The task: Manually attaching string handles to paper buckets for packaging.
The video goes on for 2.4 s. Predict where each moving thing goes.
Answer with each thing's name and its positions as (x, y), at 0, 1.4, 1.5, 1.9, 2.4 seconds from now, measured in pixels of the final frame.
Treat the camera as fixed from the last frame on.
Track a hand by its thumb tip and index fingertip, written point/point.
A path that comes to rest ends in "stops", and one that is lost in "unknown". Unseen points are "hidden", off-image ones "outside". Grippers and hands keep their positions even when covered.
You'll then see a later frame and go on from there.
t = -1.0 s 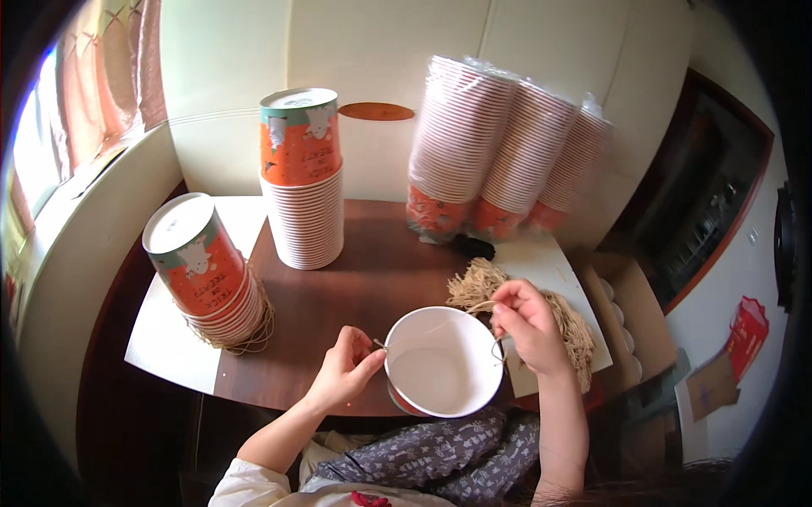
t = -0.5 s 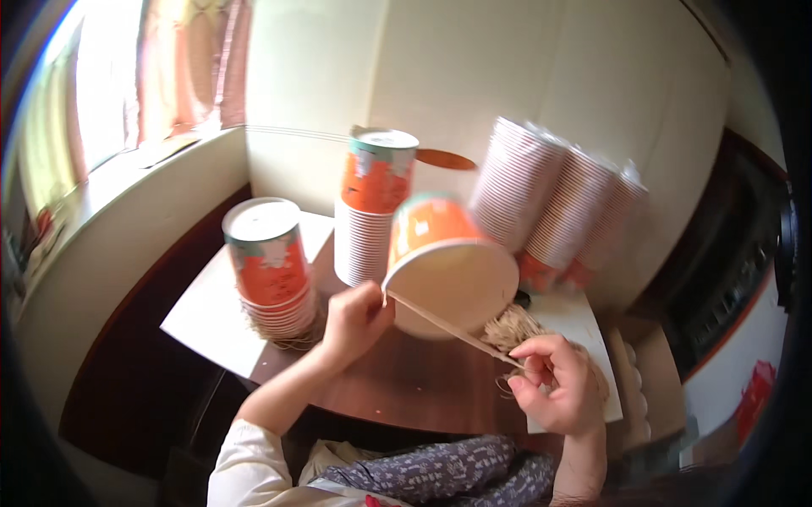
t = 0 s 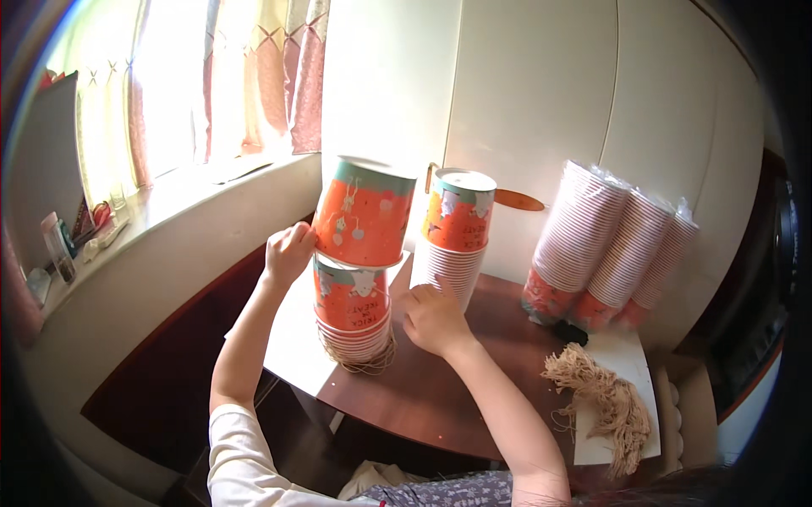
orange paper bucket with string handle: (364, 213) (385, 295) stops
orange trick-or-treat paper bucket: (459, 210) (459, 210) (456, 211) (460, 203) (510, 130)
left hand: (312, 240)/(310, 240) (445, 197)/(448, 177) (458, 192)/(460, 178) (463, 175)/(464, 171) (460, 110)/(460, 109)
right hand: (410, 317)/(405, 300) (510, 429)/(509, 419) (516, 426)/(515, 416) (522, 425)/(523, 416) (527, 416)/(531, 402)

